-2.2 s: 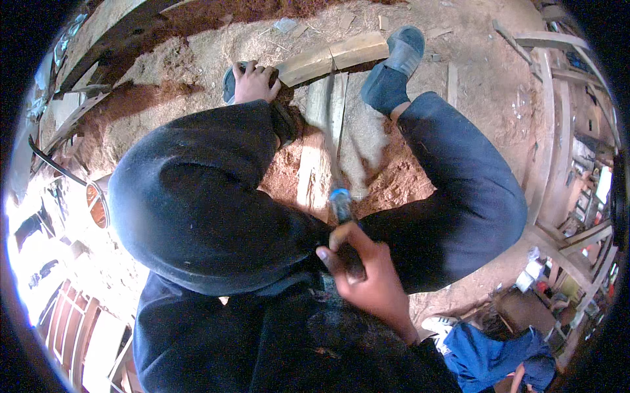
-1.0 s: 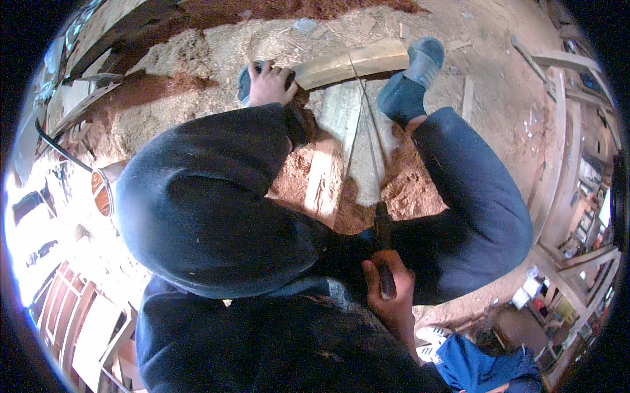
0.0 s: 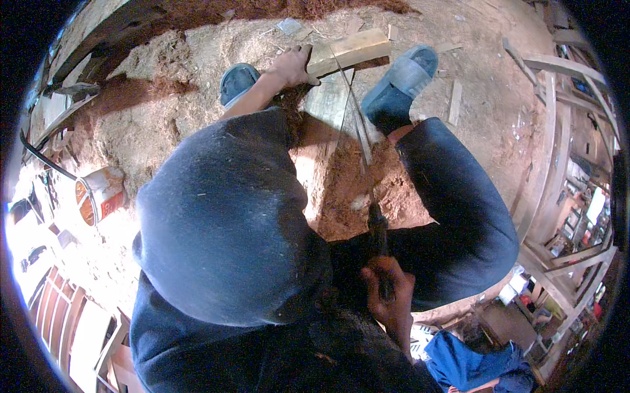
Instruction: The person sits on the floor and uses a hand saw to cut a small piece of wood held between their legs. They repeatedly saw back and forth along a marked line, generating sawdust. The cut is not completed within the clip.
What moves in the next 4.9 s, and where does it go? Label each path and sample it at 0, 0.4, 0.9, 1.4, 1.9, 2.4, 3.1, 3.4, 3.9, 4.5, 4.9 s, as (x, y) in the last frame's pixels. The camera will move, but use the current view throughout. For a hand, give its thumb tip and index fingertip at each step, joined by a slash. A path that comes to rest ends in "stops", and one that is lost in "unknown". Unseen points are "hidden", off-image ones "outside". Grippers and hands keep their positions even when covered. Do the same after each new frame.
hand saw with black and blue handle: (372, 192) (369, 192) (358, 193) (354, 163) (362, 175) (363, 184) (355, 177) (355, 201) (355, 168) (348, 156) (352, 171)
left hand: (320, 84)/(308, 48) (315, 89)/(311, 54) (314, 87)/(310, 52) (314, 88)/(309, 52) (312, 90)/(309, 52) (311, 93)/(313, 61) (306, 90)/(315, 68) (307, 87)/(316, 67) stops
right hand: (363, 270)/(368, 267) (359, 271)/(364, 271) (348, 258)/(352, 257) (346, 238)/(352, 234) (358, 231)/(383, 203) (360, 243)/(373, 211) (359, 245)/(372, 209) (352, 252)/(366, 215) (355, 244)/(366, 207) (351, 240)/(364, 204) (356, 240)/(357, 208)

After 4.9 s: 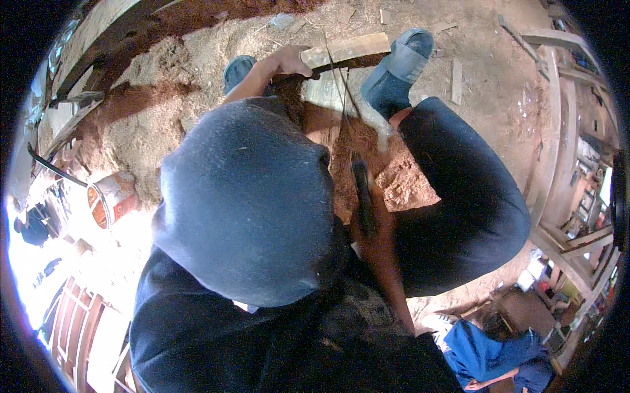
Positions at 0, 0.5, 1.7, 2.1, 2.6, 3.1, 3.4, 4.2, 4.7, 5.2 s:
hand saw with black and blue handle: (354, 152) (358, 178) (367, 141) (363, 134) (373, 168) (365, 130) (367, 132) (363, 113) (377, 150) (363, 117)
left hand: (310, 76)/(315, 55) (320, 70)/(299, 46) (318, 42)/(311, 49) (311, 40)/(307, 34) (307, 46)/(308, 38) (305, 56)/(293, 37) (315, 78)/(304, 39) (309, 70)/(298, 38) stops
right hand: (364, 222)/(362, 189) (362, 234)/(369, 198) (374, 204)/(387, 164) (370, 212)/(383, 173) (373, 207)/(386, 170) (378, 203)/(387, 168) (377, 199)/(384, 163) (375, 184)/(377, 156) (381, 175)/(384, 151) (374, 184)/(384, 153)

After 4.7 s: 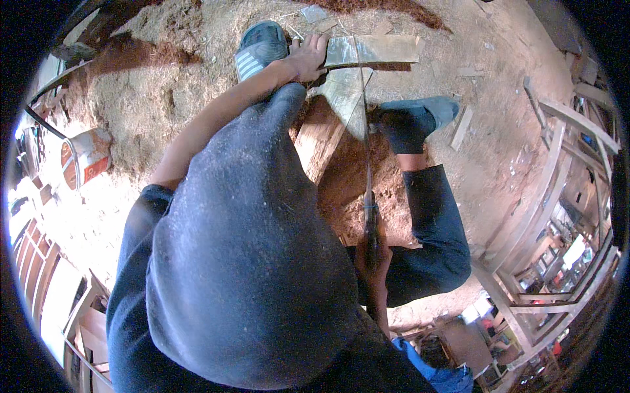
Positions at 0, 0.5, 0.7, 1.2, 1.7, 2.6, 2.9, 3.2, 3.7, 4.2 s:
hand saw with black and blue handle: (368, 182) (367, 150) (359, 183) (349, 164) (364, 172) (357, 214) (358, 213) (360, 215) (357, 212) (362, 203)
short pale wooden plank: (343, 50) (343, 52) (351, 77) (351, 74) (351, 84) (350, 86) (351, 83) (352, 83) (352, 81) (349, 76)
left hand: (323, 71)/(325, 36) (322, 69)/(325, 38) (324, 85)/(334, 52) (329, 87)/(335, 53) (334, 41)/(329, 31) (293, 62)/(287, 60) (291, 66)/(285, 61) (294, 68)/(287, 63) (290, 66)/(284, 61) (285, 63)/(280, 55)
right hand: (365, 207)/(374, 185) (357, 218)/(375, 191) (352, 219)/(368, 192) (333, 214)/(347, 195) (347, 224)/(364, 201) (344, 260)/(361, 236) (349, 259)/(368, 234) (350, 264)/(368, 236) (351, 261)/(366, 235) (347, 260)/(376, 233)

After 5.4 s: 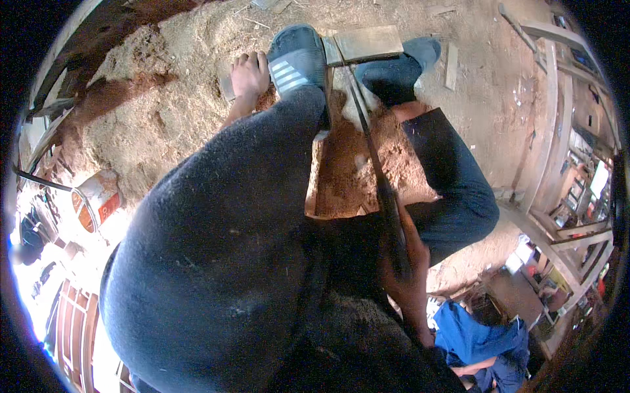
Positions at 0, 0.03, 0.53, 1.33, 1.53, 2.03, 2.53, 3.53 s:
hand saw with black and blue handle: (378, 172) (372, 151) (375, 170) (374, 172) (367, 132) (366, 173) (354, 114) (361, 111)
short pale wooden plank: (329, 50) (329, 50) (328, 47) (329, 45) (328, 45) (325, 44) (316, 42) (323, 44)
right hand: (380, 229)/(394, 191) (378, 225)/(392, 188) (376, 222)/(387, 184) (374, 216)/(386, 183) (375, 210)/(383, 177) (371, 218)/(380, 183) (364, 201)/(375, 163) (368, 179)/(376, 141)

